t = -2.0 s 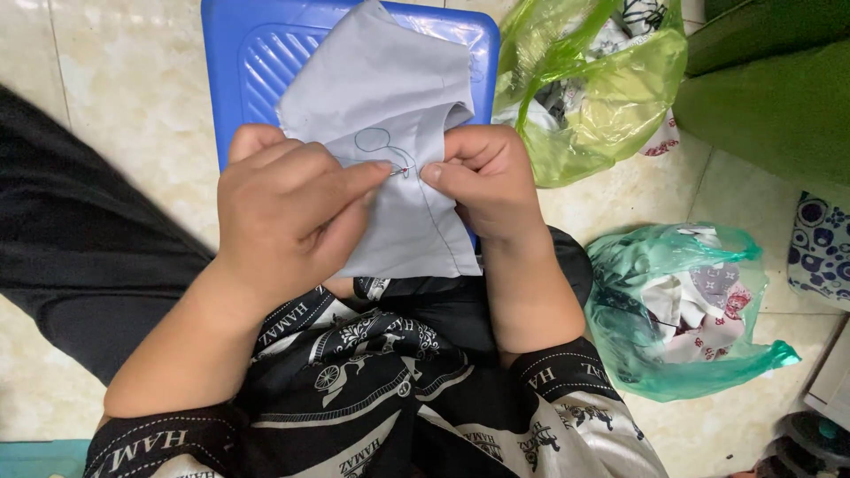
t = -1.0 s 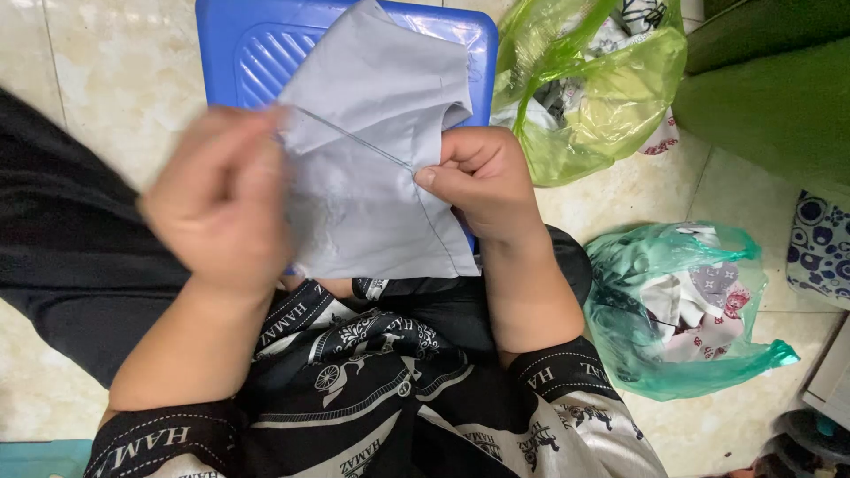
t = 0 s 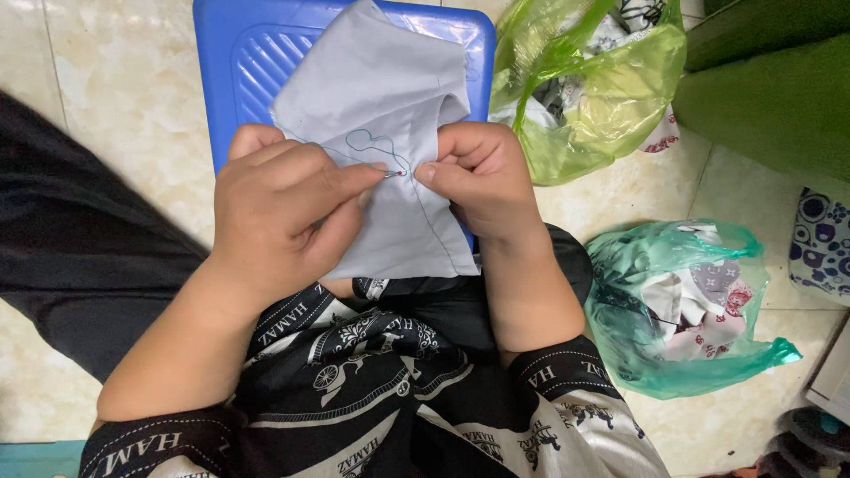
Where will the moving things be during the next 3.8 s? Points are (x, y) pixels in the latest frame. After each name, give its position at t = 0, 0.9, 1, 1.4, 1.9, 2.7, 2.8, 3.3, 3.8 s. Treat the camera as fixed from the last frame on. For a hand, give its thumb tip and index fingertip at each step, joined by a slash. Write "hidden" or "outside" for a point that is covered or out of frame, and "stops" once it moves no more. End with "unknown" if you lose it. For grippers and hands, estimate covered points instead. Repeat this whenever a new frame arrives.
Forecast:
sewing needle with green thread: (393, 173) (198, 71) (340, 155) (391, 174) (360, 148) (395, 172) (393, 172) (363, 143) (390, 176)
left hand: (359, 189)/(382, 176) (211, 96)/(205, 69) (313, 181)/(337, 155) (357, 190)/(380, 176) (338, 175)/(355, 153) (364, 188)/(384, 174) (360, 188)/(384, 174) (346, 170)/(355, 146) (356, 194)/(378, 175)

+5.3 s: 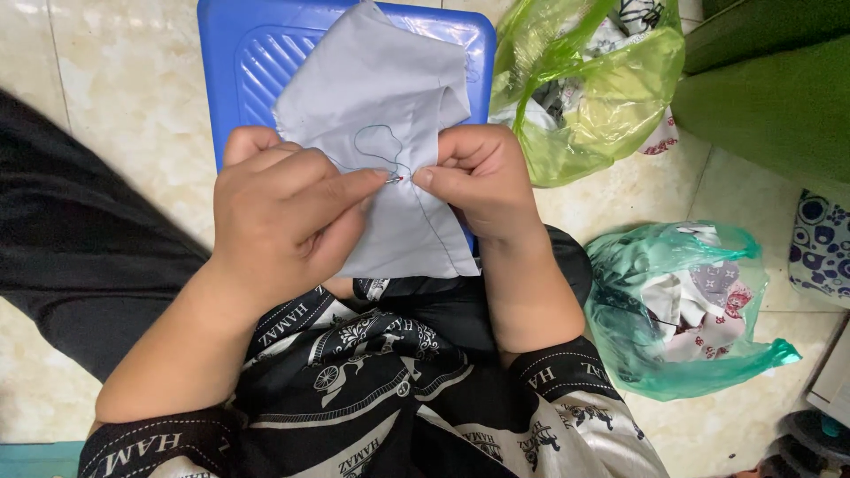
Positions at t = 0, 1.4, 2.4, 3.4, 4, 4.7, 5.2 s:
sewing needle with green thread: (394, 178) (392, 170) (363, 138) (390, 173) (274, 101) (390, 174) (394, 159)
left hand: (361, 199)/(382, 180) (360, 188)/(380, 174) (345, 164)/(357, 141) (359, 187)/(376, 176) (260, 135)/(271, 107) (356, 192)/(377, 177) (366, 176)/(378, 166)

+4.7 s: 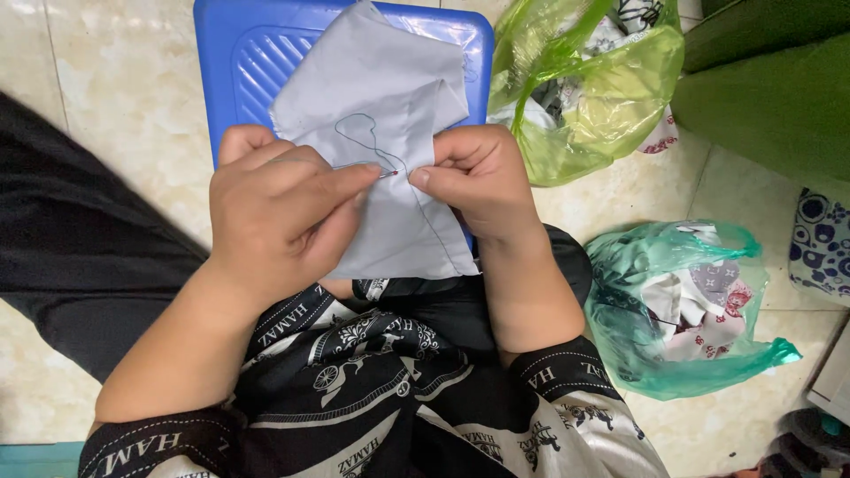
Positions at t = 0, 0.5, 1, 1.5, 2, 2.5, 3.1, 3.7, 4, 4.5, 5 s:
sewing needle with green thread: (388, 173) (392, 158) (390, 169) (381, 165) (369, 140) (351, 165) (387, 173) (183, 75) (389, 177) (394, 173) (206, 81)
left hand: (354, 191)/(375, 176) (364, 175)/(376, 165) (360, 184)/(375, 174) (353, 180)/(370, 168) (351, 163)/(363, 147) (326, 183)/(345, 163) (353, 189)/(374, 177) (182, 105)/(201, 118) (354, 194)/(377, 180) (360, 188)/(381, 176) (214, 111)/(220, 106)

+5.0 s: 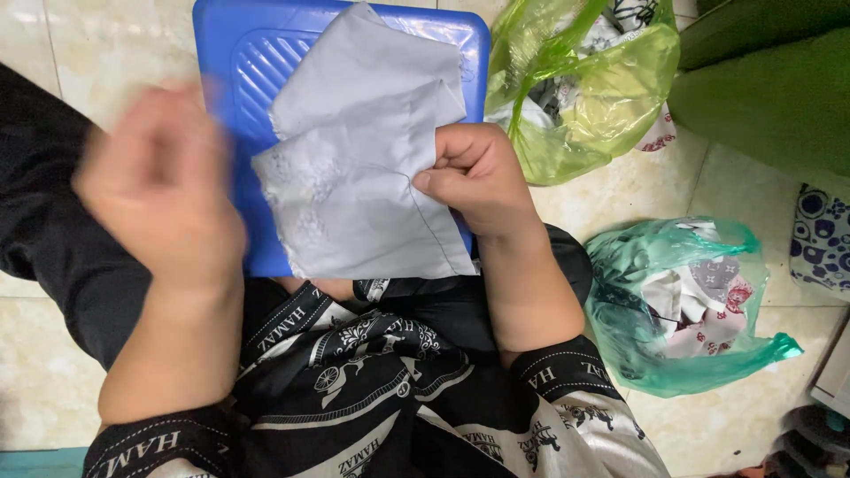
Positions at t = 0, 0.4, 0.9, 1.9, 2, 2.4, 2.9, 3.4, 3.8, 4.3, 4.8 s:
light gray fabric piece: (369, 146) (375, 144) (373, 145) (374, 146) (374, 146) (374, 147) (377, 151) (377, 148) (381, 176) (379, 135) (380, 115)
sewing needle with green thread: (206, 82) (394, 183) (395, 166) (388, 173) (388, 173) (394, 172) (374, 151) (380, 142) (381, 156) (382, 105) (386, 91)
left hand: (214, 112)/(219, 107) (358, 202)/(383, 186) (364, 179)/(379, 169) (357, 188)/(374, 176) (355, 187)/(374, 177) (364, 184)/(381, 172) (351, 170)/(359, 151) (354, 157)/(370, 139) (361, 169)/(373, 156) (355, 118)/(374, 102) (357, 99)/(377, 95)
right hand: (422, 183)/(420, 178) (429, 183)/(421, 176) (418, 197)/(415, 184) (416, 186)/(408, 168) (418, 186)/(407, 164) (415, 188)/(408, 175) (417, 176)/(409, 159) (416, 160)/(412, 149) (415, 177)/(413, 167) (422, 134)/(420, 120) (429, 110)/(425, 98)

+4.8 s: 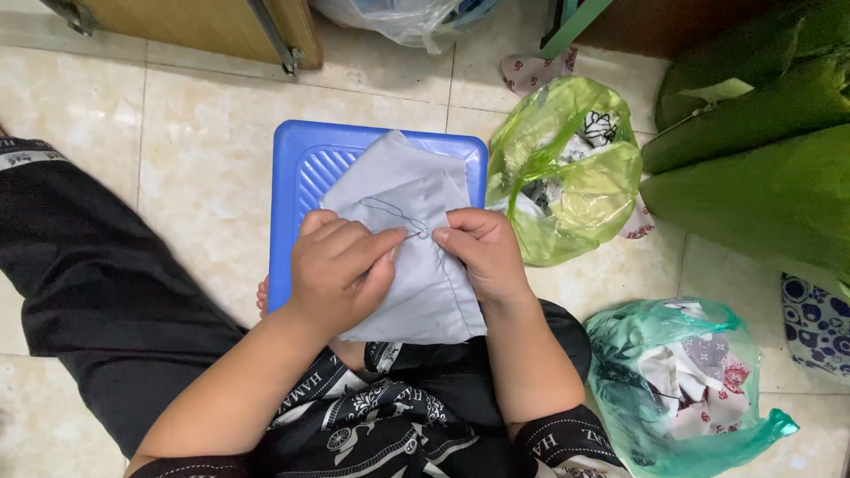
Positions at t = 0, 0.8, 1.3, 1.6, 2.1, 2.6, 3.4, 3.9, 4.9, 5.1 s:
sewing needle with green thread: (413, 235) (371, 204) (396, 227) (415, 234) (415, 233) (414, 231) (415, 233) (415, 230) (412, 228) (290, 185)
left hand: (394, 240)/(407, 237) (359, 221)/(368, 204) (386, 238)/(397, 227) (398, 240)/(410, 235) (398, 237)/(409, 233) (395, 237)/(407, 232) (397, 239)/(407, 235) (397, 235)/(407, 232) (393, 236)/(406, 230) (283, 201)/(292, 193)

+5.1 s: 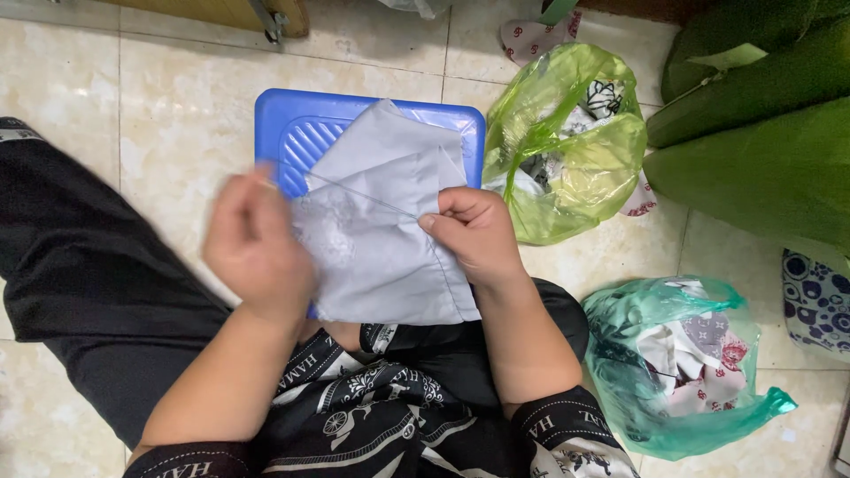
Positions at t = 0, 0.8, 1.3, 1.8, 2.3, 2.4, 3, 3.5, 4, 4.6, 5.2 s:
sewing needle with green thread: (272, 163) (405, 221) (408, 214) (220, 127) (403, 214) (403, 214) (411, 218) (407, 214) (366, 195) (407, 214) (408, 215)
left hand: (265, 182)/(274, 173) (384, 229)/(397, 225) (384, 222)/(401, 215) (223, 163)/(228, 138) (381, 224)/(396, 219) (381, 224)/(396, 219) (390, 225)/(405, 219) (388, 223)/(402, 216) (354, 206)/(363, 190) (385, 223)/(399, 220) (386, 223)/(402, 217)

